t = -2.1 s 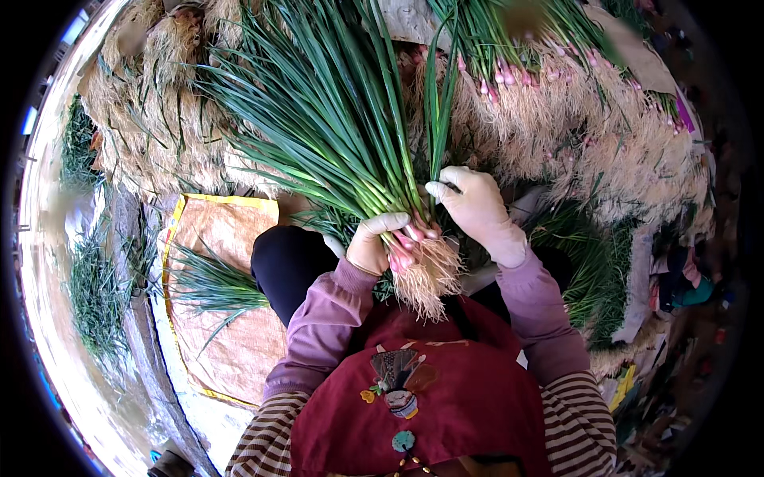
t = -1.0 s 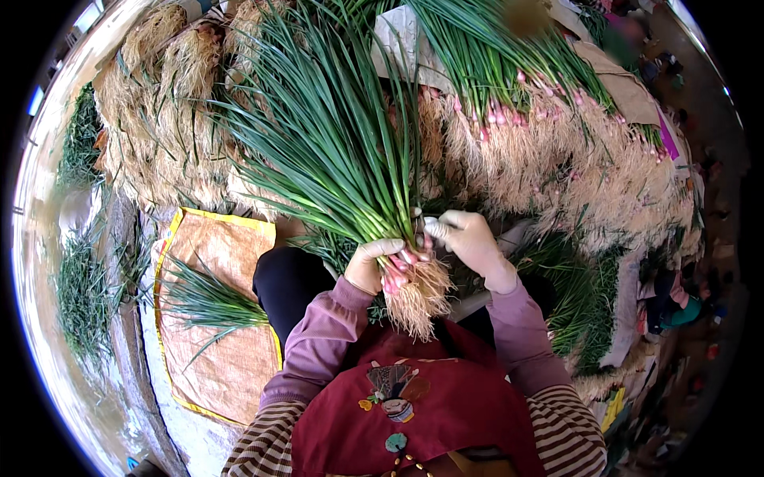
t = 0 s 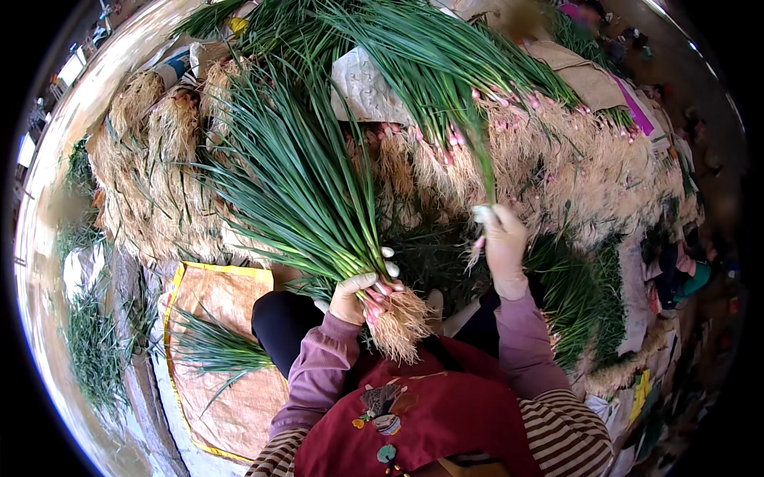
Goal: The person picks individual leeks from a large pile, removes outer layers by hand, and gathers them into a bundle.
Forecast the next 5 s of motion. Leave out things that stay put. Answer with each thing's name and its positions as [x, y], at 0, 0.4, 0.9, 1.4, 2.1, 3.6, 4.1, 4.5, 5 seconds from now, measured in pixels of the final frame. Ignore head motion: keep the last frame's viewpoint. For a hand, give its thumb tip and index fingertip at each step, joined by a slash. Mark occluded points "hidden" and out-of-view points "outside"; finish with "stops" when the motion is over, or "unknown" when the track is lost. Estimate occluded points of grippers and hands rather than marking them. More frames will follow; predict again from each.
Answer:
large bundle of leeks: [320, 215] [315, 224] [312, 215] [292, 208] [310, 210] [311, 205] [317, 200] [326, 204] [332, 205]
thin single leek: hidden hidden hidden hidden hidden hidden hidden [393, 229] [548, 194]
left hand: [371, 278]/[385, 252] [346, 295]/[376, 248] [359, 294]/[375, 249] [351, 272]/[363, 249] [365, 272]/[377, 250] [369, 274]/[385, 248] [369, 278]/[385, 254] [372, 276]/[391, 245] [373, 274]/[396, 246]
right hand: [485, 215]/[480, 215] [534, 273]/[534, 255] [413, 238]/[416, 240] [418, 149]/[427, 151] [384, 240]/[388, 244] [423, 136]/[431, 136] [424, 152]/[435, 157] [413, 267]/[419, 261] [554, 246]/[557, 243]

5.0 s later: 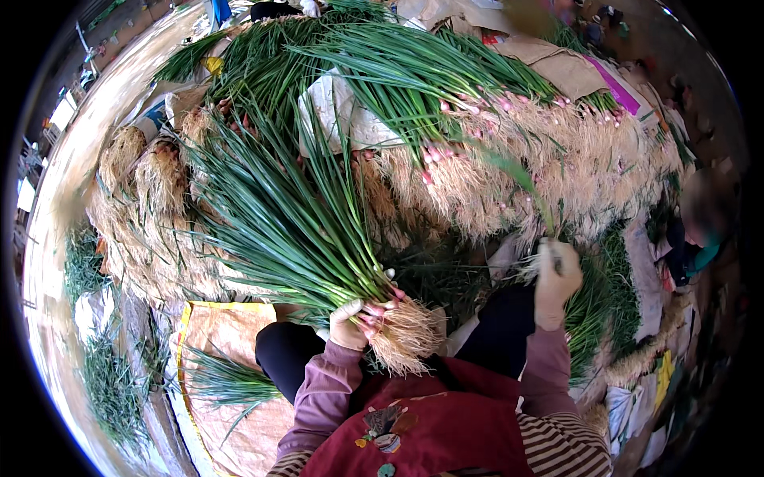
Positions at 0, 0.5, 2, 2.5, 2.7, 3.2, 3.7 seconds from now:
large bundle of leeks: [313, 238] [309, 240] [309, 254] [312, 258] [314, 254] [304, 250] [287, 235]
single leek: hidden hidden [394, 221] [378, 214] hidden hidden hidden
left hand: [359, 302]/[383, 271] [357, 305]/[377, 268] [341, 318]/[368, 288] [345, 324]/[373, 301] [347, 317]/[372, 311] [342, 323]/[370, 294] [344, 322]/[358, 291]
right hand: [547, 250]/[549, 247] [532, 257]/[528, 260] [398, 271]/[406, 268] [384, 255]/[390, 254] [370, 280]/[370, 267] [370, 296]/[372, 297] [432, 211]/[435, 200]

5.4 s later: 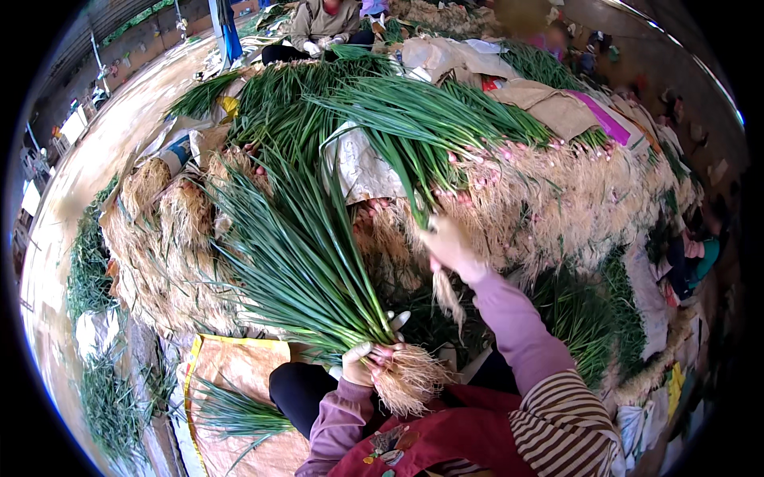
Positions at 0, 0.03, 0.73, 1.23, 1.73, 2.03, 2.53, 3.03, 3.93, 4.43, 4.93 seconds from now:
large bundle of leeks: [316, 280] [320, 280] [331, 275] [331, 281] [334, 284] [334, 286] [334, 283] [334, 283] [339, 282] [344, 281] [346, 282]
left hand: [368, 347]/[390, 316] [368, 347]/[390, 316] [371, 344]/[394, 319] [359, 347]/[381, 339] [361, 343]/[382, 350] [361, 344]/[384, 352] [360, 351]/[384, 320] [366, 348]/[393, 314] [368, 346]/[397, 319] [367, 342]/[389, 345] [366, 346]/[387, 320]
right hand: [422, 227]/[424, 231] [417, 246]/[418, 251] [425, 237]/[437, 232] [405, 293]/[404, 302] [405, 288]/[401, 296] [394, 295]/[393, 297] [411, 327]/[414, 321] [424, 274]/[430, 272] [434, 242]/[440, 238] [415, 302]/[418, 308] [418, 321]/[427, 314]

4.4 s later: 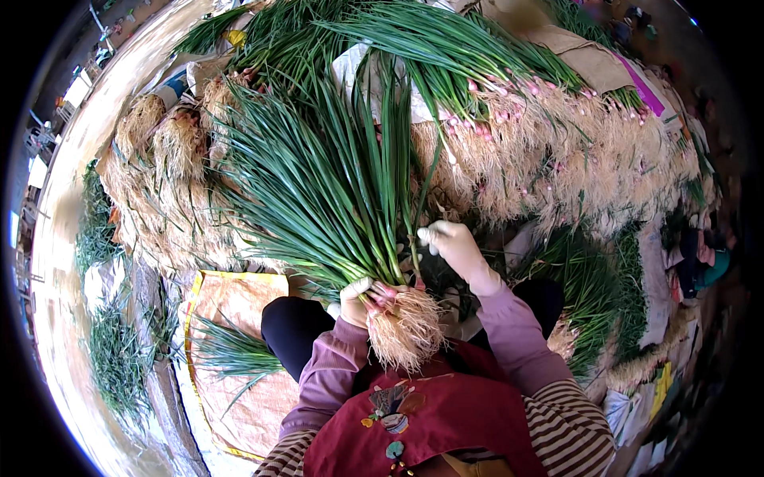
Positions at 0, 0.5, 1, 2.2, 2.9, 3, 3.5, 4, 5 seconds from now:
large bundle of leeks: [340, 212] [349, 209] [300, 223] [333, 234] [212, 420] [159, 445] [170, 437] [236, 385] [237, 382]
left hand: [361, 280]/[385, 285] [359, 285]/[384, 258] [312, 322]/[352, 285] [376, 258]/[400, 243] [249, 398]/[269, 354] [228, 426]/[236, 386] [220, 409]/[230, 403] [300, 381]/[303, 383] [298, 369]/[296, 368]
right hand: [415, 239]/[419, 247] [419, 261]/[429, 255] [423, 244]/[432, 244] [434, 294]/[411, 259] [466, 285]/[467, 261] [454, 279]/[456, 257] [448, 280]/[446, 269] [448, 275]/[447, 264] [451, 287]/[451, 279]

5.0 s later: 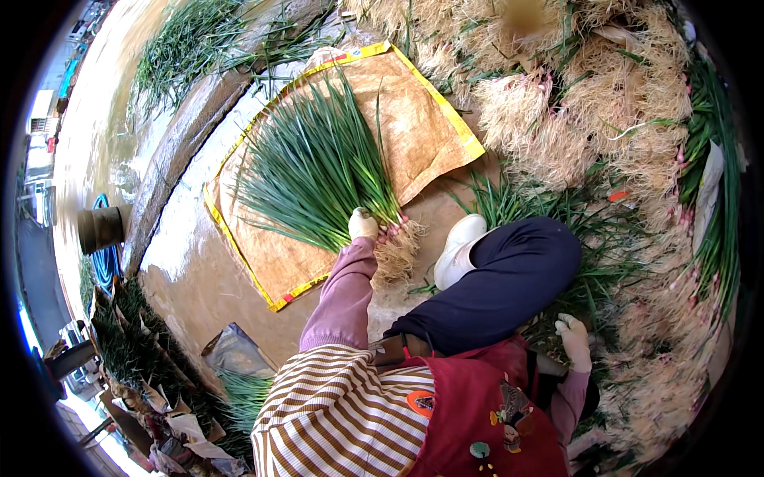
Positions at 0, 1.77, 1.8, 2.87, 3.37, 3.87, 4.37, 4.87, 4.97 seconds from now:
large bundle of leeks: [331, 181] [368, 194] stops
small bundle of leeks: hidden hidden hidden [670, 208] [650, 238] [682, 237] [650, 217] [646, 226] [651, 209]
single leek: hidden hidden hidden hidden [672, 263] [703, 243] hidden hidden hidden
left hand: [372, 213]/[370, 209] [361, 190]/[369, 188] [366, 183]/[372, 183] [632, 275]/[639, 265] [623, 294]/[628, 278] [656, 290]/[667, 253] [637, 268]/[639, 267] [632, 273]/[630, 270] [636, 260]/[633, 258]
right hand: [558, 325]/[559, 317] [603, 314]/[605, 306] [620, 311]/[622, 303] [681, 288]/[683, 283] [625, 296]/[624, 293] [636, 284]/[637, 278] [635, 293]/[631, 288] [624, 276]/[620, 273] [622, 283]/[622, 280]

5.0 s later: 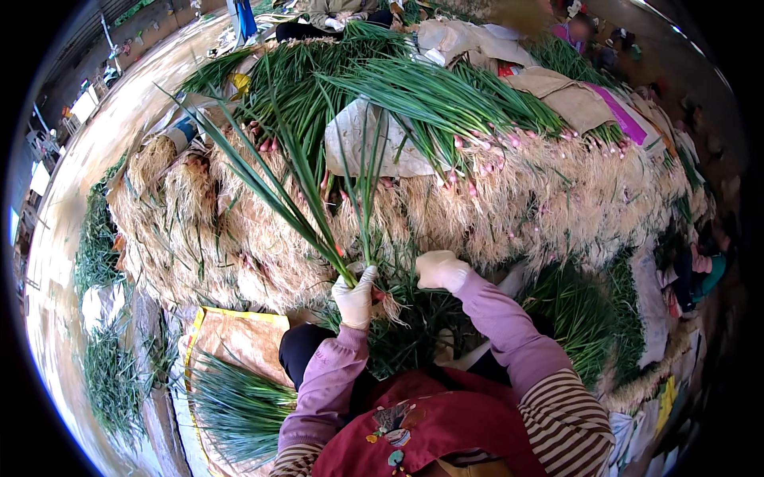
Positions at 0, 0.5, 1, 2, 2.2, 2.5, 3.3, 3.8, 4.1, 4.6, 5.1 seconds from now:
small bundle of leeks: [334, 238] [353, 242] [356, 243] [362, 242] [363, 241] [362, 243] [307, 230] [335, 232] [336, 230] [317, 224] [327, 225]
single leek: hidden hidden hidden hidden hidden hidden hidden [394, 180] [360, 199] hidden hidden
left hand: [371, 266]/[371, 266] [391, 264]/[392, 256] [390, 272]/[386, 269] [398, 270]/[397, 269] [399, 271]/[397, 272] [390, 268]/[392, 270] [345, 263]/[357, 260] [397, 268]/[405, 263] [394, 270]/[398, 276] [390, 266]/[389, 258] [391, 264]/[394, 276]
right hand: [420, 265]/[421, 261] [410, 271]/[412, 270] [418, 273]/[425, 268] [407, 266]/[412, 277] [397, 252]/[402, 254] [442, 279]/[450, 280] [463, 210]/[466, 203] [413, 222]/[413, 226] [395, 249]/[399, 250] [448, 132]/[452, 129] [390, 248]/[393, 247]

